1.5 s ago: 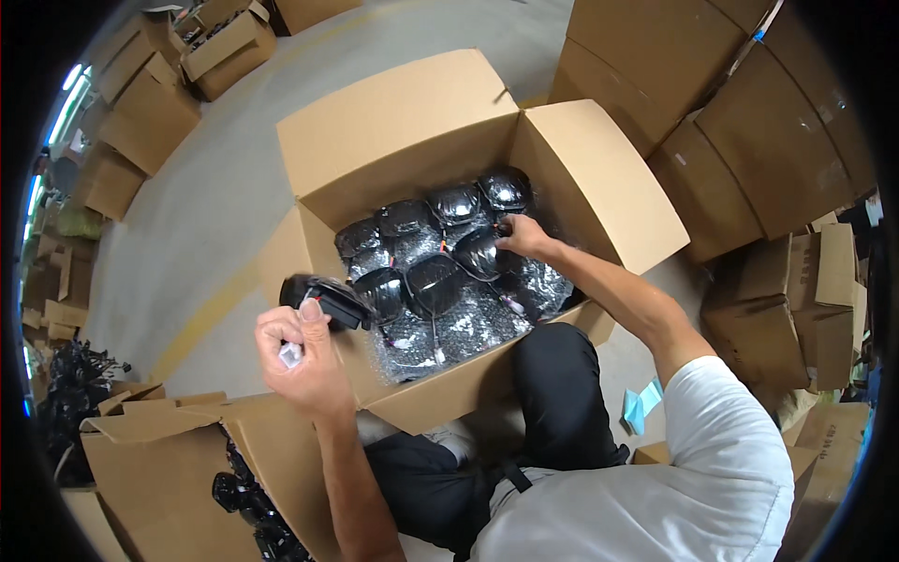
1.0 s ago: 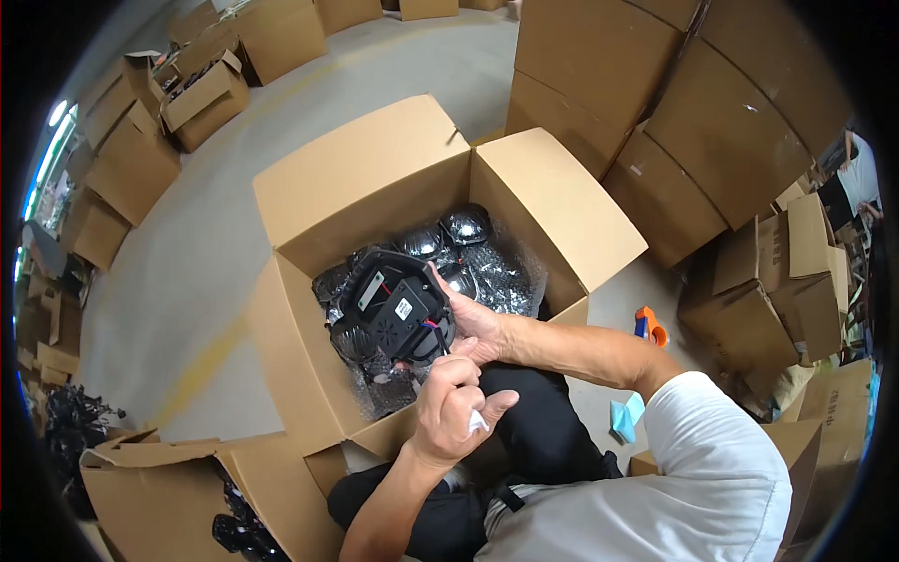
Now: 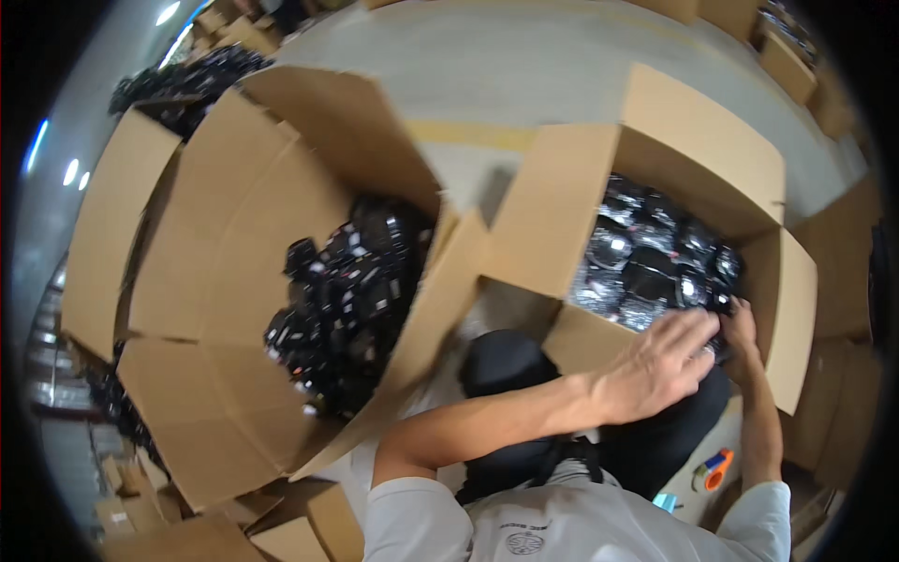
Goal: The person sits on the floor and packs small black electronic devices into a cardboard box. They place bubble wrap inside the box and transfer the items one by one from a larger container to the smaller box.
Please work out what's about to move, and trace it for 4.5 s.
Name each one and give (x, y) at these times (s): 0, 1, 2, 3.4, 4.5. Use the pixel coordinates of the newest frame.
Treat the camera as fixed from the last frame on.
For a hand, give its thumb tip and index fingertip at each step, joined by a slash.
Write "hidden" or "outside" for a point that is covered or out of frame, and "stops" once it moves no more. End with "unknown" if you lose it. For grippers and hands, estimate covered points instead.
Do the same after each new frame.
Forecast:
black plastic-wrapped device: hidden hidden (717, 181) (584, 296) (606, 293)
black plastic-wrapped device: hidden hidden (613, 260) (607, 208) (654, 319)
left hand: (689, 381)/(697, 350) (388, 337)/(373, 338) (559, 138)/(605, 161) (583, 176)/(588, 163) (625, 249)/(609, 211)
right hand: (722, 315)/(730, 294) (718, 340)/(723, 332) (718, 199)/(713, 157) (596, 312)/(608, 283) (656, 325)/(661, 323)

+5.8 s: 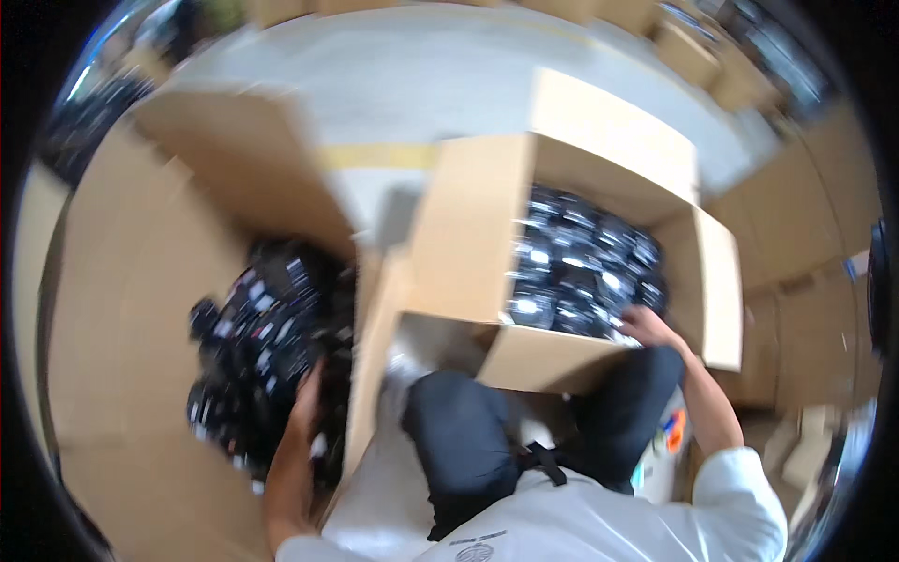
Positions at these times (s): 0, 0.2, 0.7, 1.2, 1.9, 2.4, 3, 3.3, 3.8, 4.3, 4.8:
black plastic-wrapped device: hidden hidden (210, 352) (504, 225) (695, 236) (615, 327) (599, 328) (620, 326) stops
black plastic-wrapped device: hidden hidden hidden (390, 473) (597, 277) (587, 251) (600, 236) (634, 260) (662, 312) (644, 342) (642, 340)
left hand: (326, 356)/(334, 363) (313, 362)/(309, 363) (200, 373)/(202, 360) (349, 454)/(402, 374) (615, 259)/(582, 220) (596, 230)/(573, 190) (593, 222)/(582, 205) (620, 243)/(623, 253) (633, 310)/(624, 320) (634, 324)/(628, 325) (614, 317)/(607, 294)
right hand: (620, 327)/(627, 323) (624, 318)/(625, 311) (628, 318)/(625, 312) (615, 253)/(517, 293) (682, 261)/(679, 239) (619, 309)/(610, 309) (609, 333)/(613, 330) (657, 305)/(653, 251) (669, 294)/(657, 302) (643, 350)/(647, 327) (633, 321)/(645, 276)

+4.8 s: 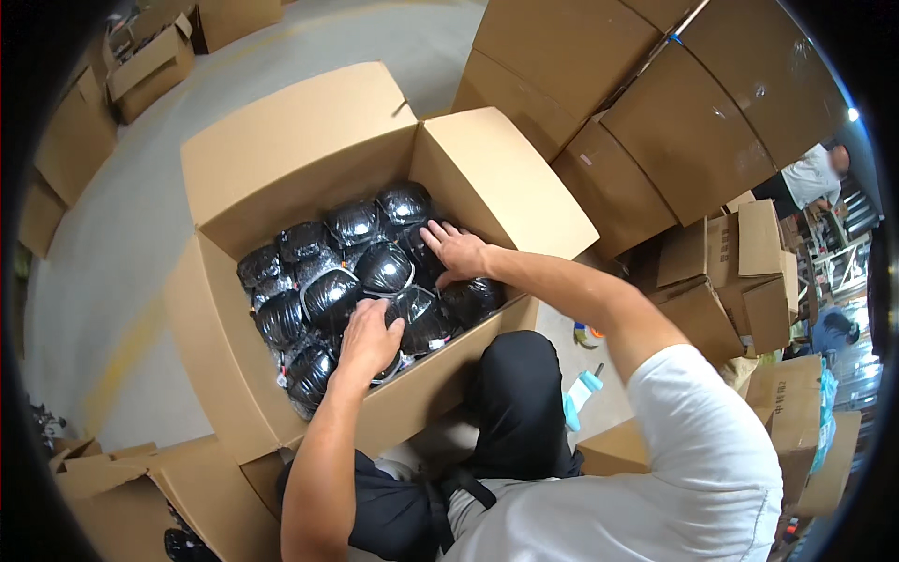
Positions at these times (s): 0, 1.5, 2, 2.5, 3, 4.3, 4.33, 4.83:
clear bubble wrap sheet: hidden (352, 521) (362, 518) (341, 554) outside (349, 211) (308, 226) (359, 270)
left hand: (403, 322)/(383, 302) (380, 529)/(373, 530) (351, 476)/(346, 488) (344, 554)/(339, 544) outside (86, 296)/(85, 303) (81, 264)/(78, 270) (323, 332)/(290, 298)
right hand: (447, 288)/(428, 235) (384, 344)/(376, 314) (425, 341)/(414, 321) (398, 376)/(378, 357) (235, 548)/(201, 544) (468, 78)/(460, 97) (444, 79)/(443, 97) (413, 166)/(416, 168)

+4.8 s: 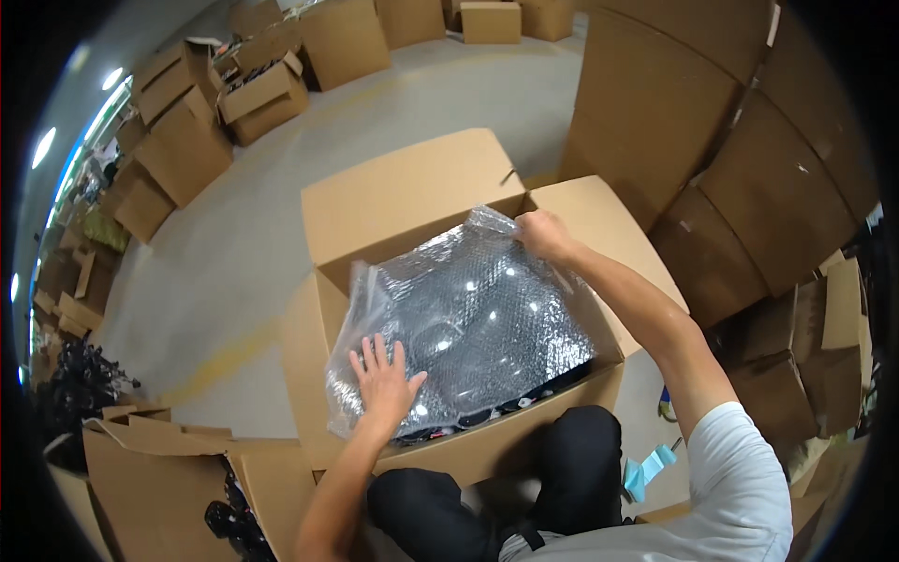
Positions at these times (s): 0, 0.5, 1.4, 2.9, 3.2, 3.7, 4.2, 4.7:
clear bubble wrap sheet: (461, 326) (463, 332) (451, 343) stops
black plastic-wrapped device: hidden hidden hidden (160, 493) (229, 427) (383, 271) (366, 307) (368, 300)
black plastic-wrapped device: hidden hidden hidden hidden (317, 508) (386, 456) (362, 433) (353, 353)
black plastic-wrapped device: hidden hidden hidden hidden (255, 475) (347, 407) (311, 390) (290, 367)
left hand: (420, 375)/(395, 341) (423, 421)/(411, 395) (281, 533)/(243, 502) (156, 519)/(147, 509) (222, 432)/(209, 410) (324, 394)/(311, 363) (274, 387)/(284, 378) (272, 370)/(271, 360)
right hand: (518, 233)/(521, 234) (520, 279)/(500, 242) (552, 338)/(555, 325) (367, 435)/(328, 378) (278, 472)/(195, 399) (381, 252)/(387, 252) (376, 302)/(391, 296) (370, 311)/(352, 324)

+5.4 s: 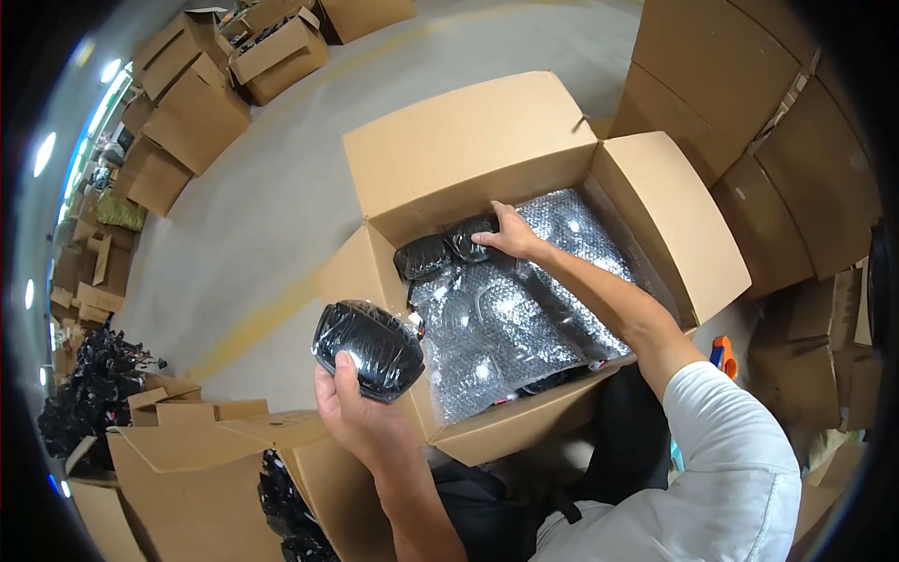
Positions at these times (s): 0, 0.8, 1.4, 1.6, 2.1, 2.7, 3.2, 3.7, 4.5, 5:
black plastic-wrapped device: (368, 348) (539, 217) (529, 220) stops
black plastic-wrapped device: hidden hidden hidden hidden hidden hidden (249, 510) (445, 334) (573, 205) (576, 209)
black plastic-wrapped device: hidden hidden hidden hidden hidden hidden (232, 533) (404, 392) (423, 345) (408, 321)
left hand: (344, 353)/(345, 333) (418, 332)/(397, 315) (289, 444)/(281, 419) (275, 498)/(280, 500) (343, 484)/(352, 486) (371, 499)/(367, 486) (227, 549)/(228, 522) (369, 382)/(387, 354) (391, 342)/(399, 318) (394, 325)/(407, 309)
right hand: (475, 238)/(489, 204) (544, 206)/(536, 211) (569, 227)/(581, 205) (601, 270)/(606, 259) (622, 292)/(627, 289) (612, 300)/(618, 298) (524, 328)/(529, 321) (518, 340)/(453, 346) (583, 204)/(595, 197) (463, 342)/(436, 289)

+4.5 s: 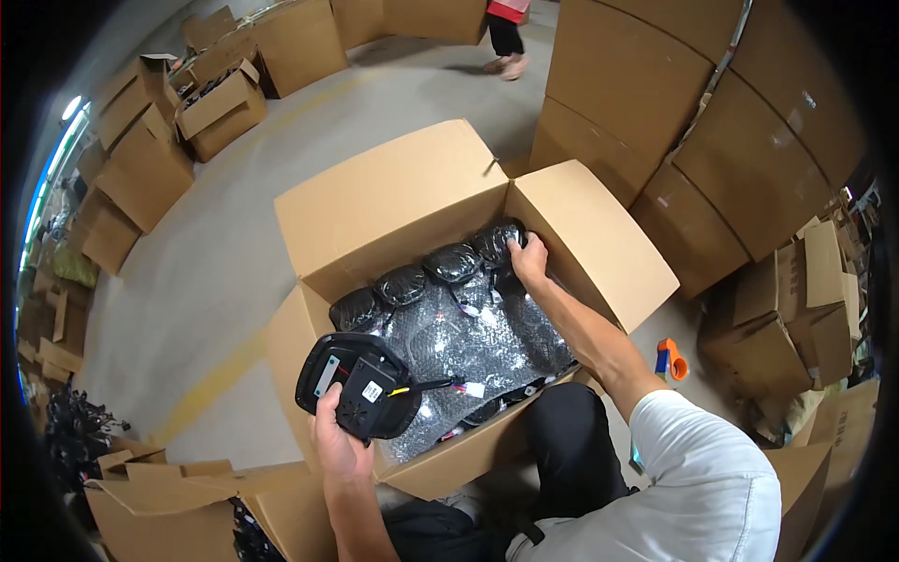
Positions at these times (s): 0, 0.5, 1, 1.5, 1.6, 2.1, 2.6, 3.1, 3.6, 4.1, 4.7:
black plastic-wrapped device: (358, 386) (342, 365) (387, 360) (385, 366) (385, 367) (383, 374) (383, 374) (383, 374) (383, 374) (383, 374) hidden
black plastic-wrapped device: hidden hidden hidden hidden hidden hidden hidden hidden (332, 510) (445, 330) (424, 341)
black plastic-wrapped device: hidden hidden hidden hidden hidden hidden hidden outside (254, 533) (295, 385) (349, 358)
left hand: (330, 386)/(336, 364) (331, 371)/(343, 355) (282, 397)/(291, 378) (336, 405)/(340, 396) (310, 455)/(314, 440) (322, 522)/(289, 514) (343, 537)/(319, 526) outside outside/(223, 518) (298, 407)/(286, 387) (346, 375)/(337, 361)
right hand: (507, 241)/(519, 232) (394, 381)/(363, 335) (388, 342)/(392, 344) (410, 359)/(437, 357) (427, 360)/(451, 356) (529, 330)/(539, 337) (522, 334)/(530, 337) (452, 399)/(454, 392) outside/(298, 506) (447, 306)/(436, 307) (431, 332)/(454, 320)

